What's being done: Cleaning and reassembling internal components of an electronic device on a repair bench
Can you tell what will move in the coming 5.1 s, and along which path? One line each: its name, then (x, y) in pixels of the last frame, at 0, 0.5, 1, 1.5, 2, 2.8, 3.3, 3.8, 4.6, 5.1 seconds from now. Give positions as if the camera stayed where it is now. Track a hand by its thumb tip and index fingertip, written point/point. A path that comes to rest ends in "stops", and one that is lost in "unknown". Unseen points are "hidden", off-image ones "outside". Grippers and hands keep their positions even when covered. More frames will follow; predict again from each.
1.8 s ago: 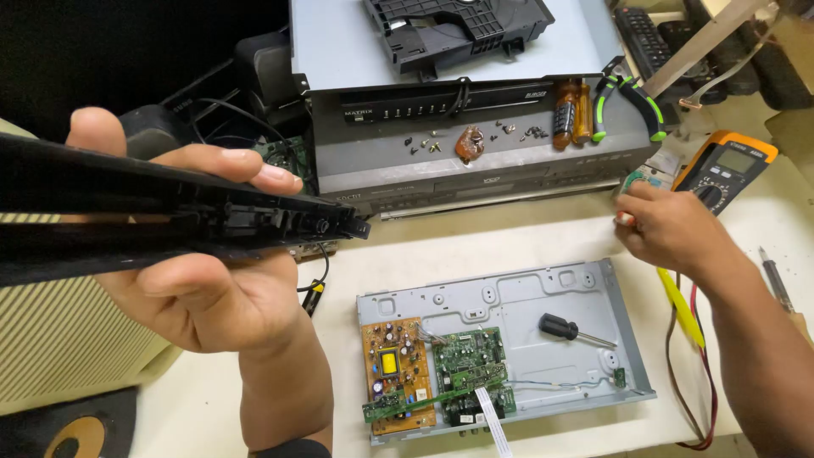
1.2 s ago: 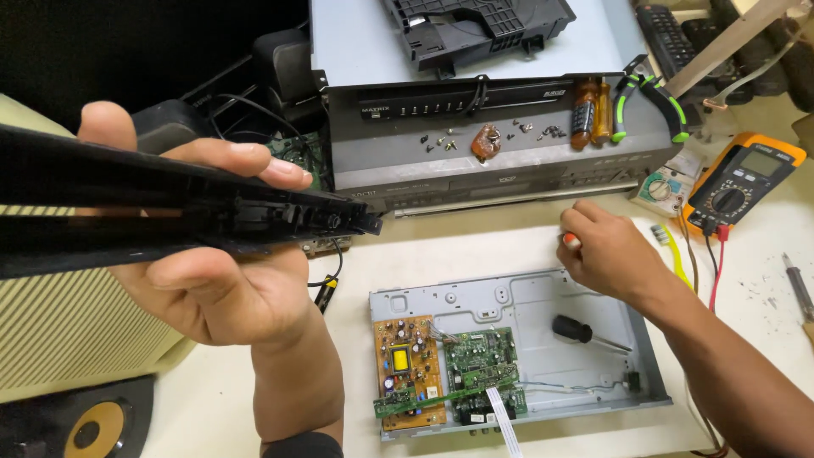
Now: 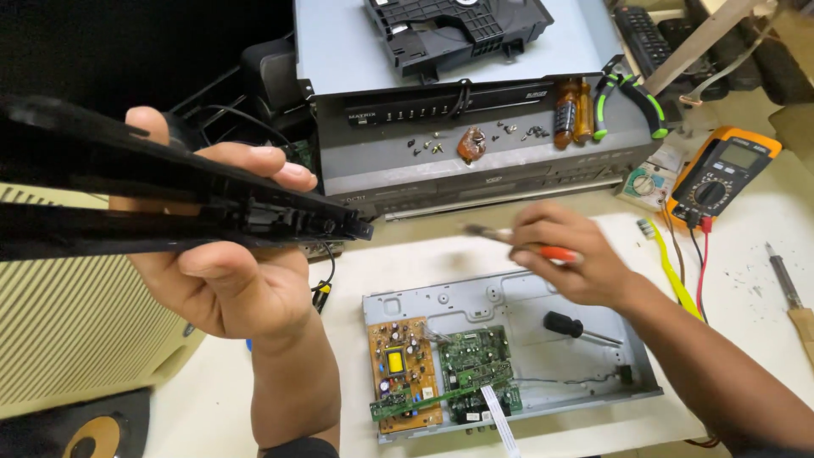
long black plastic front panel: (191, 201) (309, 130) (319, 119) (380, 132) (408, 212) (422, 226) (423, 227) (423, 227) (415, 224) (421, 228)
wooden paintbrush with red tip: (521, 242) (662, 271) (645, 263) stops
left hand: (196, 258)/(134, 159) (336, 194)/(308, 135) (317, 148)/(312, 99) (346, 135)/(348, 96) (384, 227)/(375, 195) (388, 244)/(392, 211) (388, 242)/(389, 211) (387, 241)/(389, 214) (371, 242)/(369, 217) (381, 241)/(379, 213)
right hand: (517, 259)/(512, 250) (662, 298)/(661, 281) (629, 315)/(627, 298) (601, 267)/(615, 241) (537, 247)/(539, 206) (544, 237)/(546, 201) (544, 242)/(547, 208) (545, 243)/(549, 206) (548, 249)/(548, 213) (548, 249)/(545, 217)

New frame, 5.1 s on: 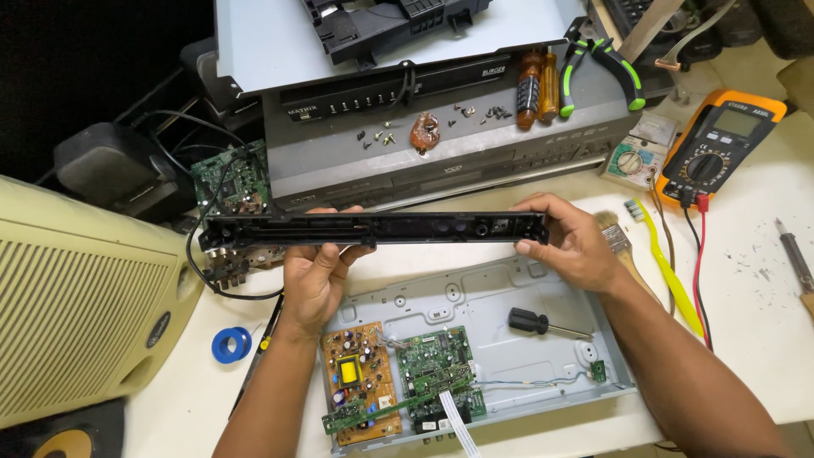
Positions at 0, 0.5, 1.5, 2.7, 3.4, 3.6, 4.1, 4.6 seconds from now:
long black plastic front panel: (375, 229) (371, 228) (378, 239) (379, 239) (378, 239) (378, 239) (378, 245) (379, 251)
left hand: (332, 246)/(331, 216) (328, 241)/(312, 218) (330, 254)/(319, 226) (329, 253)/(320, 226) (329, 253)/(320, 224) (330, 253)/(320, 224) (343, 267)/(331, 227) (352, 277)/(338, 234)
right hand: (517, 244)/(513, 209) (520, 254)/(518, 204) (510, 247)/(503, 219) (510, 248)/(512, 222) (512, 249)/(521, 223) (513, 247)/(521, 222) (494, 256)/(478, 212) (439, 264)/(400, 238)

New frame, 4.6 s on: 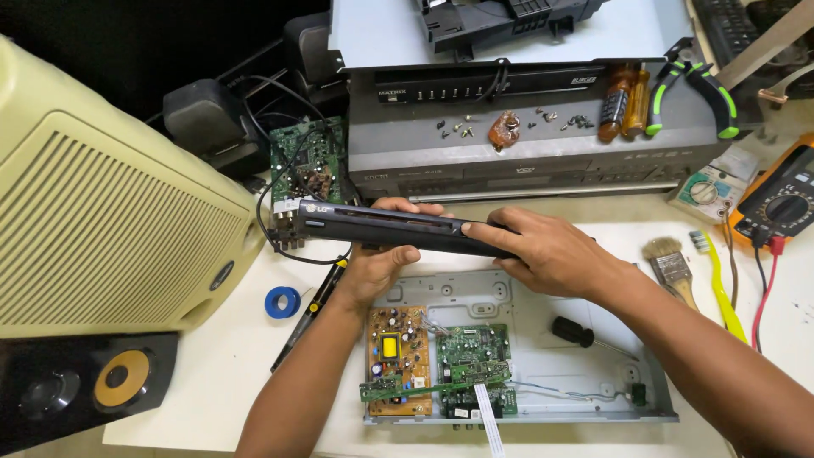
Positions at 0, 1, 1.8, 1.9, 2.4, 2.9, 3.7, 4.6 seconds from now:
long black plastic front panel: (448, 234) (458, 221) (499, 218) (501, 218) (502, 217) (522, 225) (533, 238) (533, 240)
left hand: (425, 251)/(415, 210) (355, 214)/(379, 185) (357, 211)/(353, 175) (357, 209)/(353, 175) (352, 212)/(359, 177) (376, 220)/(375, 187) (395, 220)/(378, 191) (396, 223)/(377, 189)
right hand: (498, 258)/(466, 225) (508, 242)/(487, 209) (534, 232)/(532, 202) (534, 230)/(532, 201) (544, 240)/(536, 201) (577, 239)/(549, 203) (575, 236)/(553, 240) (575, 240)/(549, 242)

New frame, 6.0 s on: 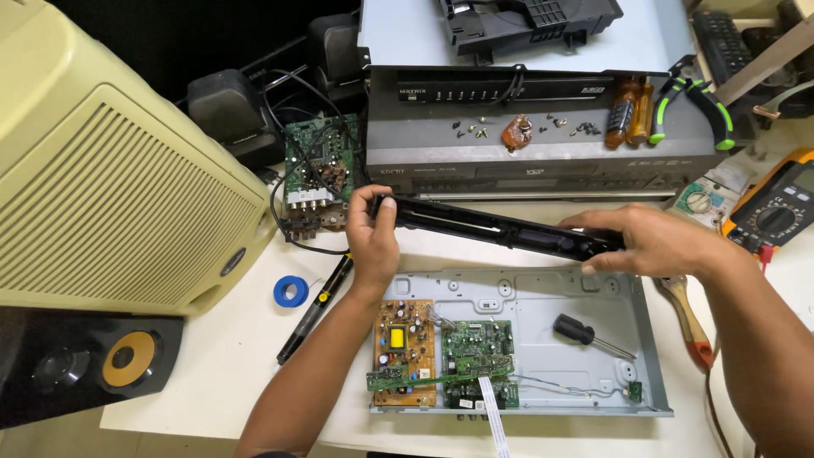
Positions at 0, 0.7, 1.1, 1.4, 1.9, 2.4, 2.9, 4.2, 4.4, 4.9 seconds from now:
long black plastic front panel: (519, 234) (519, 228) (516, 231) (516, 229) (532, 214) stops
narrow green circuit board with ribbon cable: (440, 379) (440, 379) (440, 379) (440, 379) (440, 379) (446, 379) (445, 375) (455, 322) (456, 323) (476, 264)
gray metal chassis with circuit boards: (515, 342) (515, 342) (515, 342) (515, 342) (515, 342) (515, 342) (515, 340) (522, 299) stops
left hand: (388, 201)/(390, 193) (415, 243)/(415, 208) (411, 249)/(412, 216) (416, 251)/(412, 211) (401, 251)/(404, 225) (422, 398)/(418, 352) (425, 377)/(421, 359) (427, 326)/(430, 322) (425, 325)/(428, 323) (443, 278)/(441, 271)
right hand: (584, 270)/(560, 226) (596, 244)/(585, 212) (598, 245)/(591, 210) (613, 247)/(609, 209) (618, 293)/(619, 261) (547, 396)/(539, 366) (536, 371)/(537, 365) (557, 367)/(575, 368) (547, 374)/(562, 356) (549, 290)/(551, 250)

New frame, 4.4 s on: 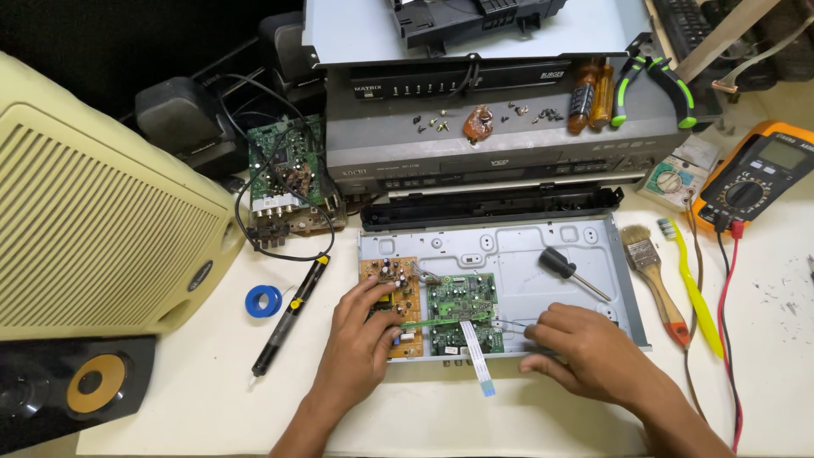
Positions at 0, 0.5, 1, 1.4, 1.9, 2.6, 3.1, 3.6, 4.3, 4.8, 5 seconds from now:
yellow toothbrush: (691, 284) (691, 284) (691, 284) (691, 284) (691, 284) (691, 284) (691, 284) (694, 272) (465, 267) (415, 244) (424, 236)
narrow green circuit board with ribbon cable: (429, 321) (445, 259) (476, 215) (476, 227) (465, 231) (433, 185) (417, 200) (425, 198) stops
left hand: (396, 325)/(399, 323) (410, 276)/(409, 269) (435, 213)/(420, 189) (419, 208)/(420, 202) (441, 238)/(424, 188) (428, 181)/(445, 166) (407, 175)/(430, 174) (416, 184)/(437, 180) (410, 180)/(418, 191) (409, 177)/(421, 188) (415, 179)/(425, 192)
right hand: (521, 365)/(537, 346) (518, 281)/(518, 240) (560, 220)/(549, 199) (546, 227)/(542, 202) (539, 232)/(534, 208) (661, 113)/(661, 101) (663, 308)/(667, 312) (702, 291)/(708, 268) (512, 268)/(517, 263) (470, 240)/(477, 246) (477, 230)/(487, 241)

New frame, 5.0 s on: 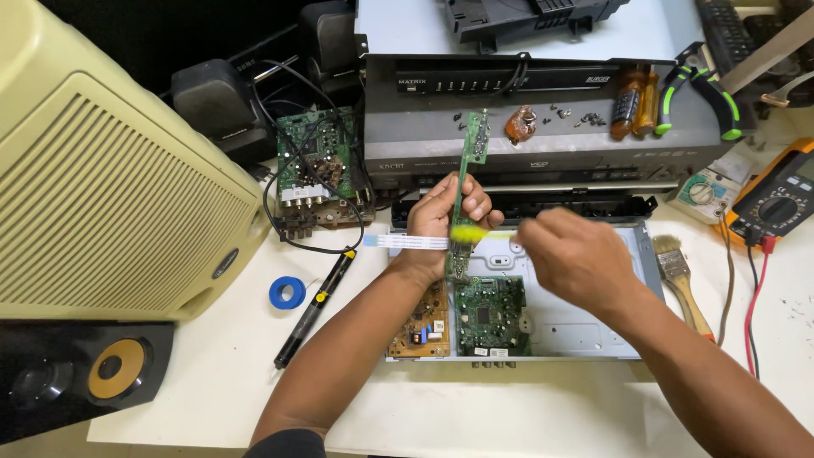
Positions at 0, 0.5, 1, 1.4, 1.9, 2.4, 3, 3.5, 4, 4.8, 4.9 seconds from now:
yellow toothbrush: (518, 235) (507, 266) (515, 254) (528, 221) (534, 212) (586, 140) (578, 171) (575, 174) (582, 173) (615, 170) (610, 171)
narrow green circuit board with ribbon cable: (462, 197) (460, 197) (461, 198) (462, 200) (471, 199) (483, 207) (478, 210) (474, 217) (477, 214) stops
left hand: (458, 178)/(467, 191) (455, 176)/(465, 189) (456, 178)/(465, 189) (456, 179)/(467, 192) (462, 182)/(478, 199) (479, 197)/(489, 212) (477, 190)/(495, 156) (477, 198)/(498, 167) (477, 197)/(500, 165) (482, 201)/(510, 169) (481, 199)/(511, 170)
right hand: (523, 233)/(530, 245) (518, 261)/(530, 266) (519, 250)/(524, 263) (538, 216)/(541, 226) (531, 205)/(540, 211) (582, 137)/(596, 154) (573, 166)/(572, 173) (568, 179)/(574, 189) (573, 179)/(579, 190) (600, 172)/(599, 171) (597, 176)/(594, 170)

